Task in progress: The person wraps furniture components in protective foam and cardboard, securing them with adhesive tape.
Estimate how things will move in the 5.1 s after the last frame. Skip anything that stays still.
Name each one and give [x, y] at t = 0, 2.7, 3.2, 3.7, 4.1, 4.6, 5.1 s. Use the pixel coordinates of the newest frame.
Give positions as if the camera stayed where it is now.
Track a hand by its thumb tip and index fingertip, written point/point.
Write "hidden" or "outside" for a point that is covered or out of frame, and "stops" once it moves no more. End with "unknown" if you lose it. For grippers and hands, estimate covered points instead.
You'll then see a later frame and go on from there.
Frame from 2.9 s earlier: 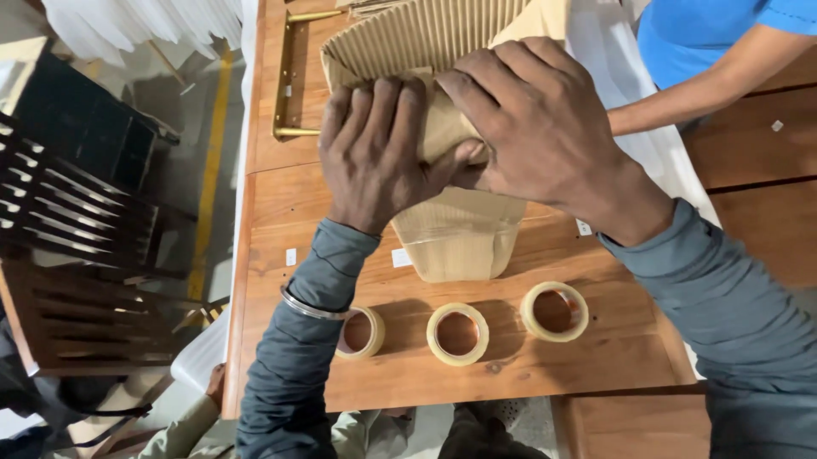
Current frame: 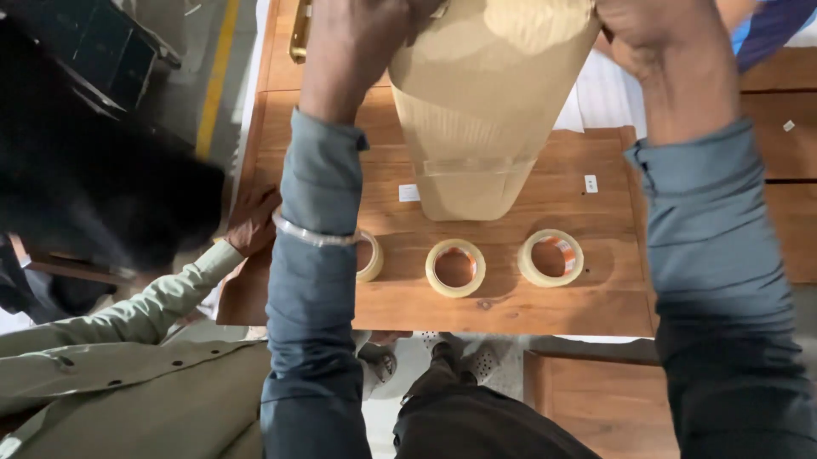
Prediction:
brown cardboard-wrapped package: [483, 96] [492, 142] [443, 162] [454, 165] [457, 163] [404, 159] [413, 94]
clear tape roll with orange core: [550, 258] outside outside [399, 7] [416, 12] [464, 129] [450, 181]
left hand: [429, 2]/[412, 15] outside outside [428, 146]/[446, 142] [426, 157]/[431, 137] [363, 91]/[361, 70] [307, 19]/[374, 8]
right hand: outside/[571, 13] outside outside outside outside [533, 178]/[498, 122] [476, 181]/[489, 174]

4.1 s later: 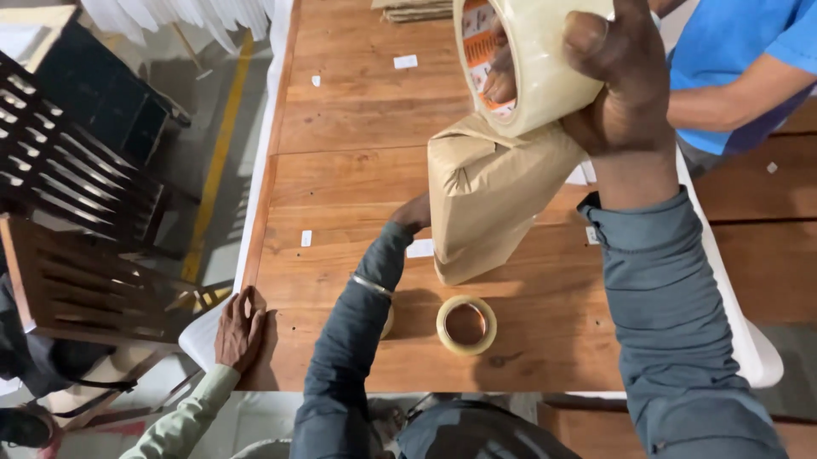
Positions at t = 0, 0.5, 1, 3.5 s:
brown cardboard-wrapped package: [492, 198] [463, 184] [463, 133] [528, 162]
clear tape roll with orange core: [530, 57] [556, 145] [492, 209] [504, 279]
left hand: [452, 195]/[456, 178] [432, 125]/[433, 107] [383, 66]/[435, 62] [527, 155]/[544, 67]
right hand: [577, 48]/[541, 4] [585, 202]/[546, 157] [512, 213]/[521, 209] [487, 259]/[497, 244]

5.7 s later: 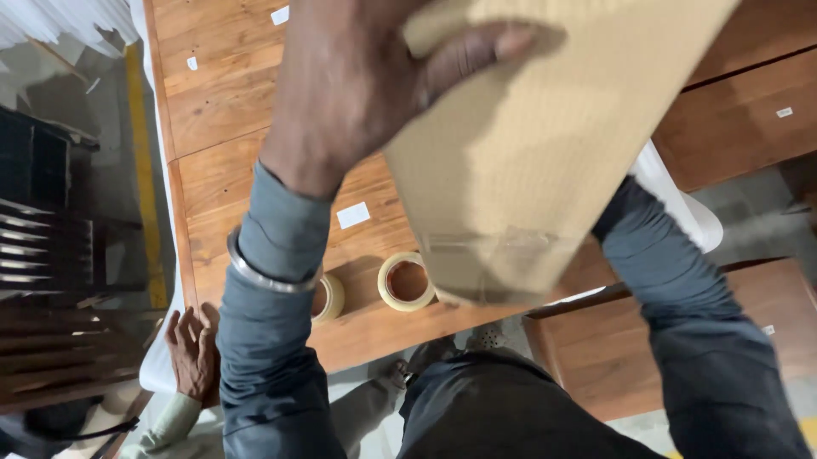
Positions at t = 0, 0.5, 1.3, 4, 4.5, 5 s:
brown cardboard-wrapped package: hidden [544, 193] hidden [526, 198] [511, 228] [504, 238]
clear tape roll with orange core: hidden hidden hidden [490, 57] [591, 135] [557, 196]
right hand: [577, 111]/[522, 85] [594, 82]/[529, 49] [595, 94]/[537, 46] [597, 64]/[604, 54] [659, 133]/[663, 129] [588, 202]/[579, 197]

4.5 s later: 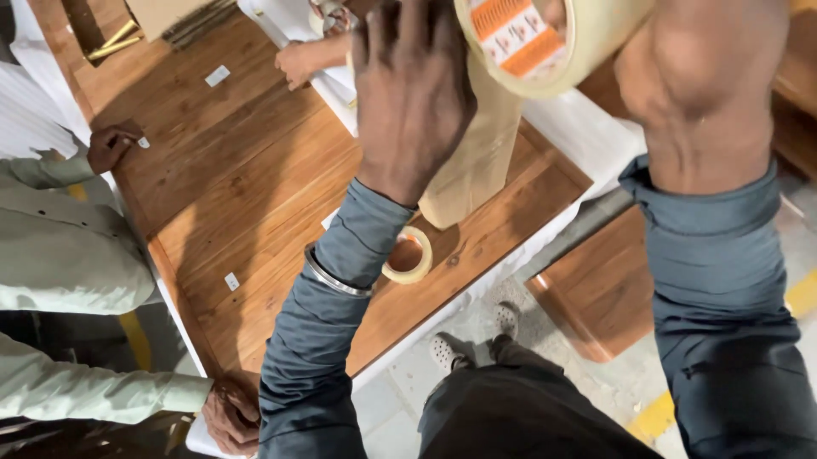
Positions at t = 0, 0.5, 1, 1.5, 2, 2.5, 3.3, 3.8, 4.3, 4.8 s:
brown cardboard-wrapped package: [483, 147] [474, 158] [436, 140] [379, 203] [452, 227] [457, 219] [445, 228] [447, 221] [438, 213] [431, 207]
clear tape roll with orange core: [549, 32] [528, 110] [506, 193] [534, 264] [599, 258] [620, 247] [621, 252] [612, 255] [623, 256] [620, 237]
left hand: [453, 47]/[444, 8] [461, 46]/[453, 31] [406, 26]/[357, 6] [266, 136]/[255, 181] [345, 196]/[315, 191] [564, 267]/[530, 203] [581, 225]/[579, 222] [579, 231]/[577, 223] [562, 217]/[565, 212] [582, 220]/[564, 214]
right hand: [618, 12]/[622, 8] [559, 108]/[553, 110] [533, 214]/[541, 211] [531, 272]/[520, 258] [551, 250]/[557, 247] [570, 235]/[578, 231] [583, 234]/[593, 227] [578, 231]/[584, 217] [584, 244]/[599, 211] [578, 219]/[582, 218]

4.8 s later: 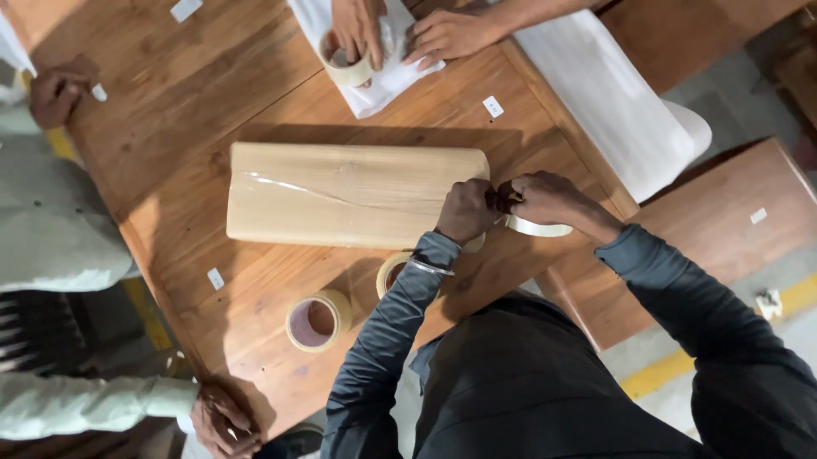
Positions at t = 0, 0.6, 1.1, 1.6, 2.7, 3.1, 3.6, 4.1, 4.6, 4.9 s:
brown cardboard-wrapped package: [357, 195] [348, 170] [349, 196] [375, 179] [295, 216] stops
clear tape roll with orange core: [539, 222] [612, 165] [540, 200] [519, 187] [540, 200] [564, 218] [519, 207] [473, 248] [456, 256] [459, 262]
left hand: [505, 206]/[490, 199] [487, 206]/[490, 166] [370, 188]/[348, 164] [263, 220]/[244, 236] [428, 238]/[416, 223] [447, 250]/[437, 238] [476, 239]/[478, 229] [474, 257]/[473, 227] [475, 252]/[443, 220] [476, 253]/[442, 226]
right hand: [502, 205]/[506, 202] [591, 169]/[590, 163] [529, 206]/[527, 197] [500, 181]/[503, 178] [527, 210]/[526, 198] [545, 229]/[544, 216] [531, 235]/[527, 221] [488, 267]/[481, 257] [484, 236]/[472, 233] [489, 237]/[472, 222]

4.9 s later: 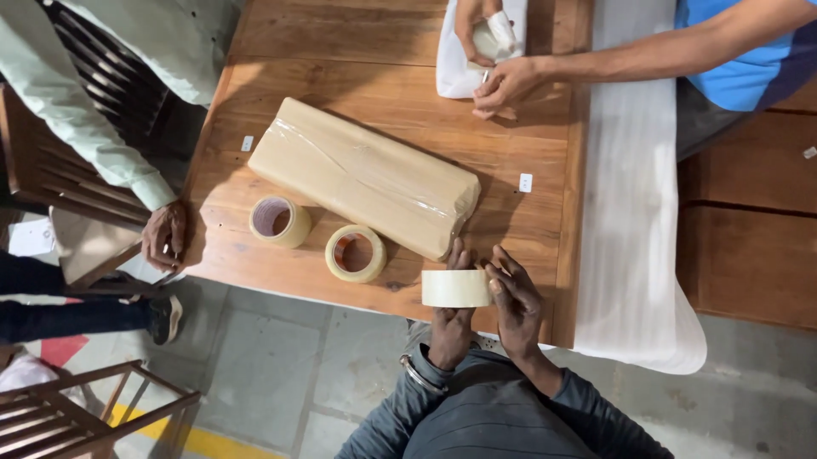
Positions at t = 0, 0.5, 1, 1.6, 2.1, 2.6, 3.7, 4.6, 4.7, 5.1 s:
clear tape roll with orange core: [457, 288] [457, 300] [448, 318] [434, 324] [438, 327] [441, 323] [444, 296] [494, 319] [502, 321] [515, 325]
left hand: [474, 290]/[462, 252] [479, 301]/[491, 277] [480, 270]/[486, 248] [480, 262]/[484, 247] [493, 279]/[496, 269] [502, 284]/[505, 273] [513, 265]/[512, 254] [552, 258]/[548, 248] [555, 259]/[551, 250] [568, 259]/[558, 255]
right hand: [492, 286]/[488, 266] [499, 305]/[489, 261] [482, 321]/[471, 271] [483, 332]/[473, 290] [493, 305]/[505, 280] [511, 298]/[511, 280] [520, 272]/[523, 256] [544, 276]/[539, 262] [546, 278]/[540, 261] [577, 287]/[576, 262]

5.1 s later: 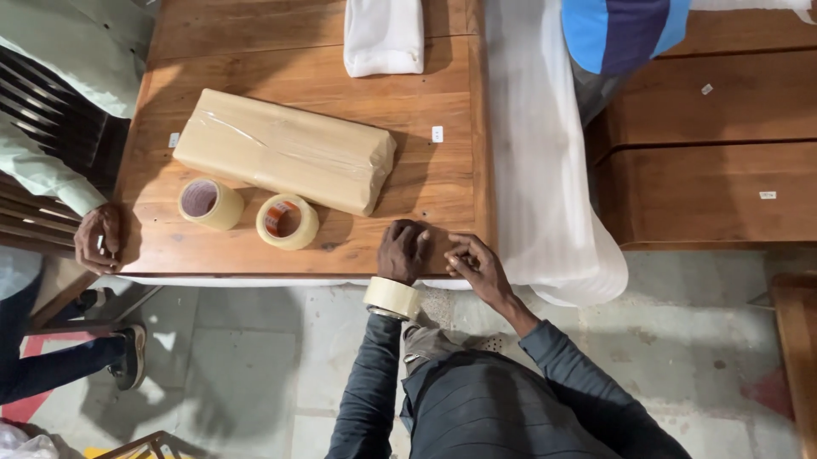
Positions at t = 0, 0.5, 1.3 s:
clear tape roll with orange core: [392, 298] [396, 294] [402, 313]
left hand: [428, 233]/[423, 232] [426, 227]/[420, 225] [415, 245]/[409, 244]
right hand: [450, 260]/[450, 239] [528, 298]/[525, 285] [524, 253]/[522, 247]

